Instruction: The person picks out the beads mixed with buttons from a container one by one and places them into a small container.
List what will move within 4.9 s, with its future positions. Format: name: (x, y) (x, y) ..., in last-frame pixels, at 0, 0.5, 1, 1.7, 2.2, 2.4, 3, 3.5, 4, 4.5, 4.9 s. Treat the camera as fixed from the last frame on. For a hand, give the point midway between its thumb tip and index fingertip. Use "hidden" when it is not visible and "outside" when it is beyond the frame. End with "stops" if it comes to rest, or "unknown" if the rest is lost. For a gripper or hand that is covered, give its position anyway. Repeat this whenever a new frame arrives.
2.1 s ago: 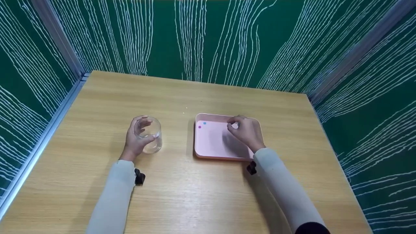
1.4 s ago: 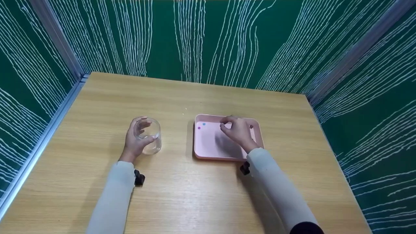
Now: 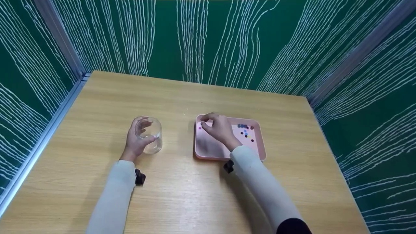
small green bead: (202, 122) (195, 121) (188, 122) (173, 124) (164, 124) (161, 124) (157, 127) stops
right hand: (210, 120) (203, 120) (197, 120) (182, 123) (172, 123) (170, 124) (166, 127) stops

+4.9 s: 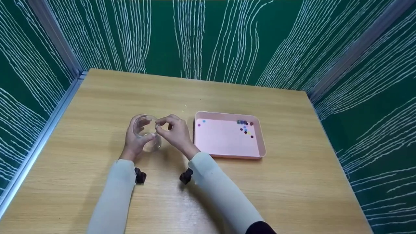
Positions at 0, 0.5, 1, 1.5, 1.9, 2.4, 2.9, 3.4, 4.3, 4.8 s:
small green bead: (156, 124) (156, 125) (156, 127) (155, 130) stops
right hand: (165, 124) (166, 125) (167, 124) (172, 124) (179, 123) (188, 122) (198, 120) (208, 119) (226, 117) (239, 118)

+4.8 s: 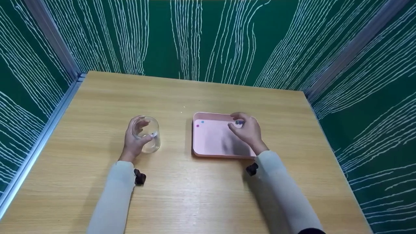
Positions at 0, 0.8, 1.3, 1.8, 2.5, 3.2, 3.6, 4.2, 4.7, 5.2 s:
right hand: (237, 119) (253, 125) (256, 125) (256, 124) (256, 123) (256, 123) (256, 123) (255, 123) (257, 126) (258, 126)

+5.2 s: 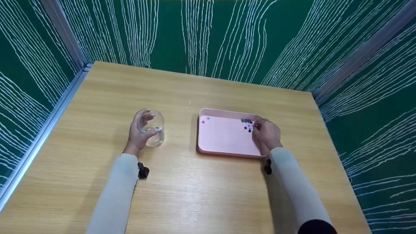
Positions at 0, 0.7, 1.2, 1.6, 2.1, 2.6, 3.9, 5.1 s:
small reddish-brown bead: (254, 125) (254, 125) (254, 123) (253, 122) (250, 121) (246, 120) (233, 117) (220, 117)
right hand: (263, 126) (263, 125) (263, 123) (261, 123) (259, 121) (255, 120) (242, 118) (228, 115)

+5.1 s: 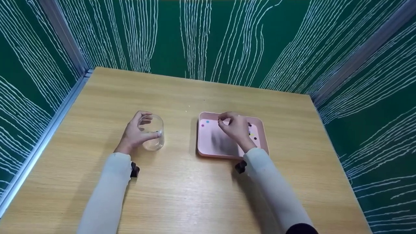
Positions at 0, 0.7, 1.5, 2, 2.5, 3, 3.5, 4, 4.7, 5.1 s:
small reddish-brown bead: (219, 120) (205, 119) (186, 121) (169, 123) (160, 125) (160, 123) (160, 123) (160, 124) hidden hidden
right hand: (227, 118) (214, 118) (195, 120) (177, 122) (169, 124) stops

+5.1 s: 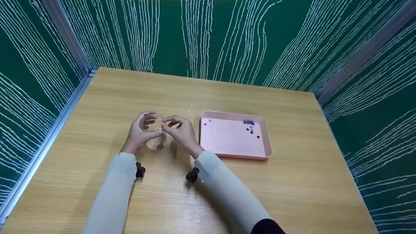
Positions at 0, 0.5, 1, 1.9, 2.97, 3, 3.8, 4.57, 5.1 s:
right hand: (171, 123) (179, 119) (191, 116) (204, 115) (230, 118) (231, 118) (250, 121) (253, 122) (253, 121)

